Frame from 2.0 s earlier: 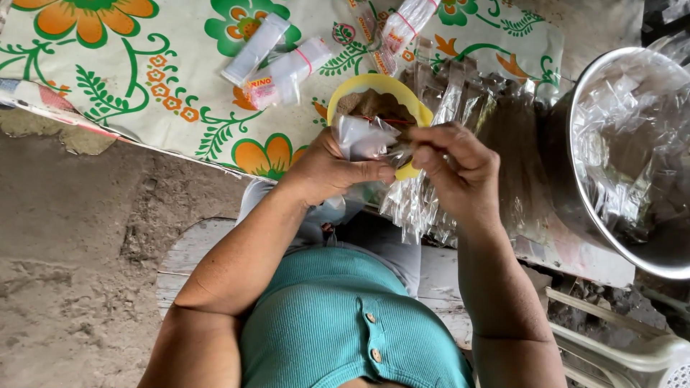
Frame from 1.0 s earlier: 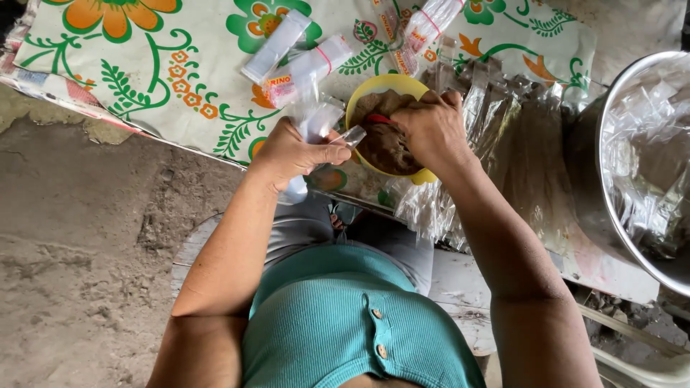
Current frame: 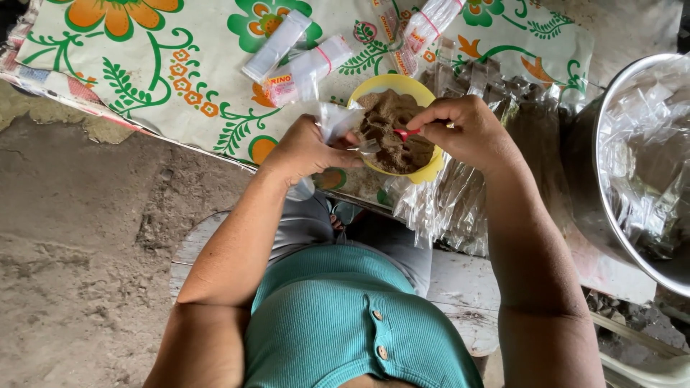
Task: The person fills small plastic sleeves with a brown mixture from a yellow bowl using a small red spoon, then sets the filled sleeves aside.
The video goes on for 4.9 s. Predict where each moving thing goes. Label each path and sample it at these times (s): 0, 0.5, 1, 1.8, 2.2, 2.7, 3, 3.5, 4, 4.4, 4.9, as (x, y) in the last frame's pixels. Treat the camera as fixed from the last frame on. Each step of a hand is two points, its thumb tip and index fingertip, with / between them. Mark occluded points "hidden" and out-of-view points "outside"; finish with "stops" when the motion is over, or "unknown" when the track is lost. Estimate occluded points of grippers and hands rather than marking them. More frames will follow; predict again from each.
small red spoon: (406, 133) (401, 139) (415, 136) (428, 127) stops
bunch of empty plastic sleeves: (332, 129) (353, 125) (359, 127) (373, 145) (377, 152) (401, 145) (400, 191) (395, 175) (392, 148) (407, 160) (386, 137)
clear plastic sleeve: (361, 149) (378, 146) (385, 145) (402, 164) (408, 174) (444, 163) (512, 169) (572, 111) hidden hidden hidden
clear plastic sleeve: hidden hidden hidden hidden hidden hidden hidden hidden hidden (443, 167) (410, 165)
left hand: (368, 163)/(356, 142) (392, 165)/(383, 143) (389, 156)/(381, 142) (401, 179)/(390, 168) (408, 189)/(407, 168) (442, 182)/(454, 145) (418, 219)/(434, 209) (413, 190)/(422, 197) (407, 161)/(429, 150) (435, 189)/(439, 180) (417, 160)/(419, 154)
right hand: (425, 128)/(410, 126) (421, 131)/(407, 132) (438, 131)/(424, 126) (411, 176)/(419, 165) (419, 179)/(425, 176) (451, 167)/(457, 169) (606, 123)/(617, 164) (689, 194)/outside (438, 260)/(462, 210) (446, 182)/(464, 153) (434, 150)/(439, 155)

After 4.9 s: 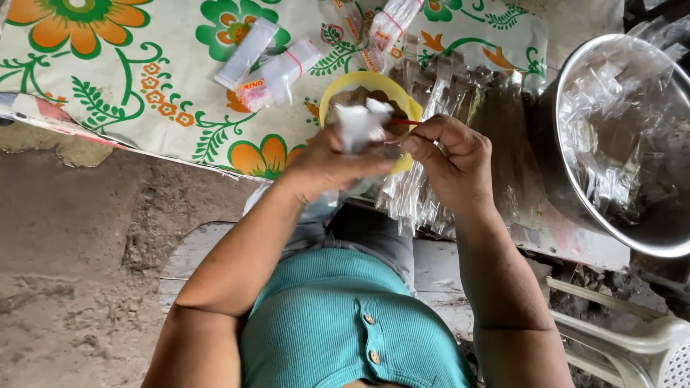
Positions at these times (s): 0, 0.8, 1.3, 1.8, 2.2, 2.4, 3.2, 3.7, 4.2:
small red spoon: (403, 123) (403, 123) (403, 123) (368, 120) (349, 128) (345, 131) (376, 122) (369, 120) (377, 127)
bunch of empty plastic sleeves: (356, 129) (340, 126) (323, 123) (285, 127) (281, 130) (283, 130) (311, 122) (317, 120) (311, 126)
clear plastic sleeve: (383, 154) (374, 137) (361, 129) (320, 137) (315, 140) (316, 140) (348, 136) (351, 133) (344, 129)
left hand: (387, 148)/(390, 143) (378, 154)/(367, 142) (357, 140)/(352, 136) (319, 147)/(308, 144) (316, 150)/(303, 143) (318, 151)/(305, 144) (344, 153)/(332, 139) (349, 152)/(339, 139) (343, 144)/(332, 135)
right hand: (404, 138)/(409, 143) (398, 131)/(404, 134) (383, 119)/(388, 120) (379, 115)/(370, 121) (354, 122)/(346, 127) (353, 133)/(349, 128) (380, 122)/(375, 114) (377, 111)/(370, 116) (389, 121)/(383, 123)

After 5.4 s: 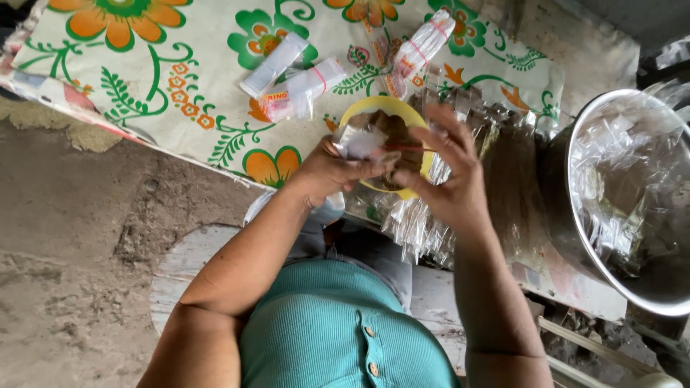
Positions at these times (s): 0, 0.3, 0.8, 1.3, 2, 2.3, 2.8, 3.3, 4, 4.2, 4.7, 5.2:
small red spoon: (401, 148) (401, 148) (401, 148) (401, 148) (401, 148) (401, 148) (401, 148) (401, 148) (401, 148) (401, 148) (389, 139) (375, 150)
bunch of empty plastic sleeves: (356, 147) (361, 151) (392, 191) (378, 175) (390, 170) (329, 136) (369, 152) (354, 139) (356, 150) (348, 147) (318, 143) (302, 144)
clear plastic sleeve: (383, 162) (403, 168) (482, 148) hidden hidden hidden hidden hidden hidden hidden hidden hidden
clear plastic sleeve: hidden hidden hidden hidden (415, 171) (392, 180) (395, 174) (392, 176) (392, 166) (386, 164) (355, 157) (329, 158)
left hand: (384, 170)/(380, 158) (386, 185)/(399, 151) (413, 223)/(417, 209) (394, 173)/(415, 174) (415, 190)/(417, 185) (353, 122)/(366, 151) (403, 180)/(396, 170) (373, 143)/(385, 150) (395, 177)/(387, 168) (386, 175)/(376, 168) (355, 172)/(339, 165) (336, 172)/(322, 160)
right hand: (397, 168)/(414, 130) (423, 164)/(433, 169) (569, 63)/(584, 101) (459, 205)/(458, 211) (426, 178)/(432, 166) (429, 161)/(428, 163) (421, 157)/(419, 153) (414, 156)/(416, 162) (411, 159)/(415, 161) (413, 152)/(419, 151) (400, 136)/(397, 129) (392, 144)/(378, 147)

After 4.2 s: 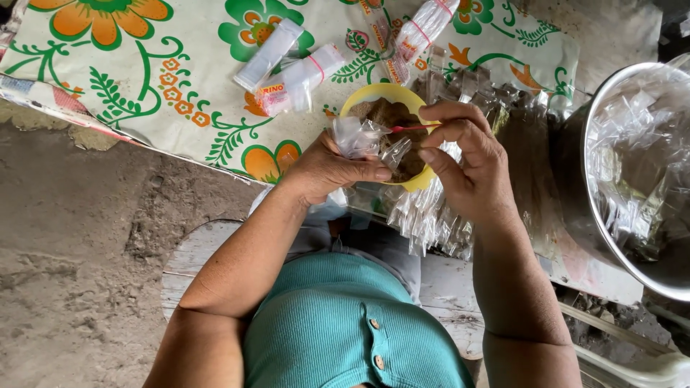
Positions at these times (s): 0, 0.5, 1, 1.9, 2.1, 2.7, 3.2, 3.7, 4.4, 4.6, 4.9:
small red spoon: (410, 128) (395, 127) (380, 139) (395, 142) (397, 142) (390, 149) (401, 154) (412, 149) (432, 140) stops
bunch of empty plastic sleeves: (351, 140) (320, 136) (303, 136) (330, 138) (339, 136) (352, 134) (354, 134) (362, 144) (383, 186) (379, 177) (374, 158)
clear plastic sleeve: (392, 156) (359, 149) (332, 150) (358, 158) (369, 157) (374, 153) (380, 158) (394, 161) (494, 135) (522, 125) hidden
left hand: (392, 168)/(381, 161) (359, 165)/(343, 158) (340, 165)/(325, 153) (359, 174)/(349, 150) (369, 174)/(359, 150) (382, 168)/(381, 142) (384, 170)/(383, 144) (398, 178)/(396, 157) (411, 218)/(413, 205) (408, 204)/(410, 191) (397, 170)/(412, 161)
right hand: (421, 145)/(427, 143) (407, 125)/(403, 117) (398, 132)/(383, 136) (400, 145)/(397, 137) (403, 145)/(399, 138) (407, 142)/(397, 148) (413, 155)/(410, 151) (403, 166)/(408, 163) (586, 43)/(628, 99) outside (481, 196)/(478, 190)

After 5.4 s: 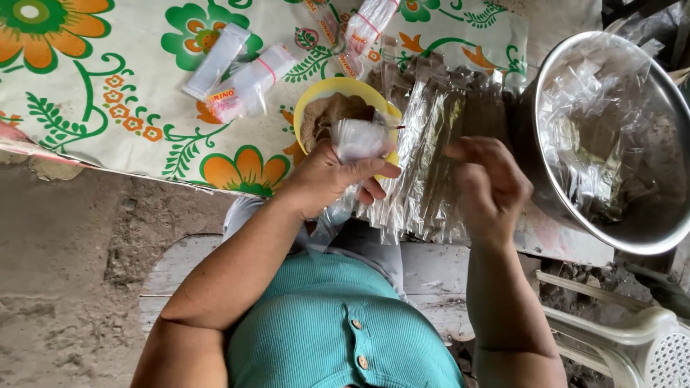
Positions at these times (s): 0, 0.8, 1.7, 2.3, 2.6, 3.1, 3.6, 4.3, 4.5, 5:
small red spoon: (397, 127) (397, 127) (397, 127) (353, 131) (338, 143) (323, 144) (341, 139) (356, 123) stops
bunch of empty plastic sleeves: (356, 147) (284, 124) (316, 142) (263, 143) (260, 140) (260, 139) (282, 137) (299, 138) (315, 147) (339, 178)
clear plastic sleeve: hidden (357, 169) (347, 159) (299, 148) (296, 148) (297, 150) (314, 149) (326, 140) (340, 159) (396, 151)
left hand: (383, 163)/(392, 154) (306, 115)/(319, 138) (357, 164)/(354, 147) (300, 159)/(289, 154) (297, 162)/(283, 155) (295, 165)/(283, 156) (315, 165)/(298, 155) (338, 154)/(332, 146) (343, 165)/(342, 159) (373, 201)/(379, 185)
right hand: (459, 168)/(449, 155) (382, 148)/(394, 107) (362, 158)/(370, 148) (368, 127)/(358, 134) (355, 136)/(340, 143) (335, 147)/(328, 141) (348, 143)/(345, 133) (366, 136)/(362, 124) (339, 165)/(349, 162) (431, 119)/(439, 132)

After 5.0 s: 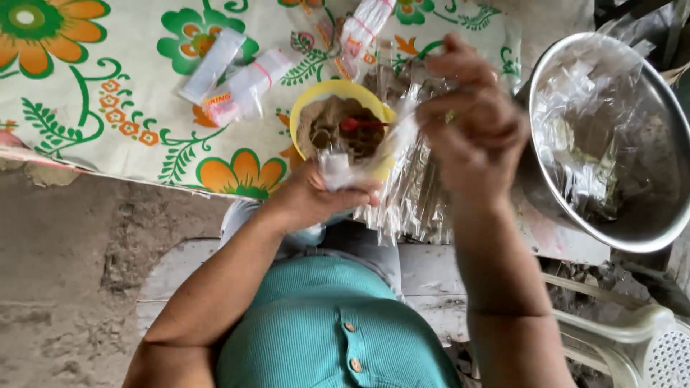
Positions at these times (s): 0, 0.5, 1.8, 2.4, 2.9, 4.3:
small red spoon: (360, 124) (360, 124) (360, 124) (360, 124) (360, 124) (349, 143)
bunch of empty plastic sleeves: (335, 174) (351, 176) (261, 130) (320, 144) (307, 138) (269, 144)
clear plastic sleeve: hidden hidden (346, 170) (343, 160) (345, 151) (302, 147)
left hand: (370, 197)/(375, 181) (377, 203)/(386, 191) (277, 112)/(309, 136) (329, 136)/(332, 152) (335, 161)/(322, 160) (303, 174)/(293, 151)

